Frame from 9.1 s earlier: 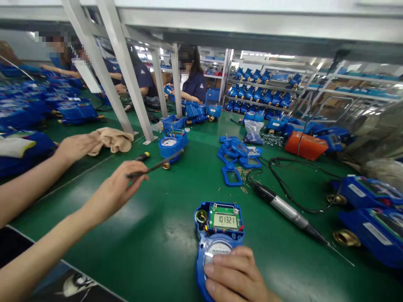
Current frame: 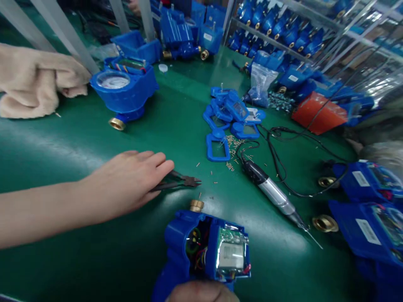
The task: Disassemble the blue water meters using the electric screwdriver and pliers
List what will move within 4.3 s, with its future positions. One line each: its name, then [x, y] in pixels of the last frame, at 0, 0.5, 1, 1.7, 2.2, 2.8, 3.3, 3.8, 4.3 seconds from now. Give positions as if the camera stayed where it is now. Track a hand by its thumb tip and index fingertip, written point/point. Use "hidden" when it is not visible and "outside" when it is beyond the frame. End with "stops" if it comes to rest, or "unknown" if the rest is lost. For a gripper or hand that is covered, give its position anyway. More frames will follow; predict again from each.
dark cutting pliers: [178, 180] [161, 173] stops
blue water meter body: hidden [189, 278] outside [166, 299] [166, 299] [176, 287] [182, 262] [178, 285] [174, 293]
blue LCD display module: hidden [213, 263] [191, 270] [186, 259] [184, 211] [122, 237] [119, 238] stops
left hand: [157, 180]/[163, 175] [155, 203]/[163, 177] outside/[146, 239] outside/[144, 248] [143, 251]/[143, 199] [144, 244]/[88, 215] unknown

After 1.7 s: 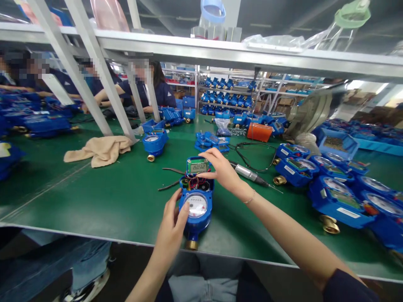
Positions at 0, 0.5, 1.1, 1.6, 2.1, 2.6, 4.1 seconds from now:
blue water meter body: [196, 204] [196, 204] [199, 201] [200, 194] [200, 199] [198, 202] [197, 207]
blue LCD display module: [198, 167] [195, 170] [175, 176] [172, 182] [169, 188] [174, 176] [181, 168]
left hand: [186, 202]/[181, 190] [183, 182]/[177, 173] [182, 182]/[166, 166] unknown
right hand: [198, 176]/[197, 158] [203, 168]/[200, 162] [206, 176]/[198, 175] [207, 174]/[198, 174] [207, 174]/[198, 175] [207, 176]/[198, 177] [243, 175]/[245, 166]

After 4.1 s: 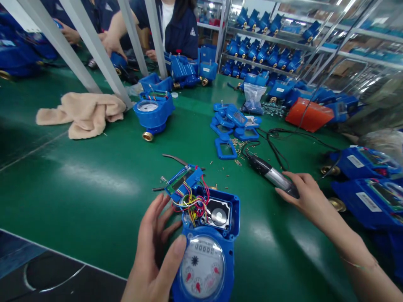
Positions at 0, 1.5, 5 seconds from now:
left hand: [179, 228]/[163, 196] [188, 241]/[174, 210] [202, 272]/[187, 235]

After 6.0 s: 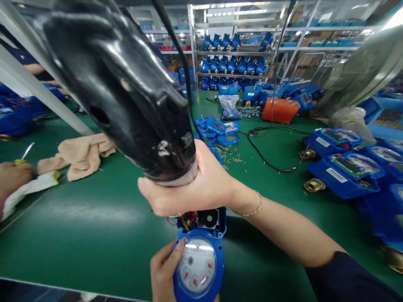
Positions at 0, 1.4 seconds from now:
black and silver electric screwdriver: [157, 147] [189, 148]
right hand: [130, 200]/[151, 180] [138, 192]/[159, 173]

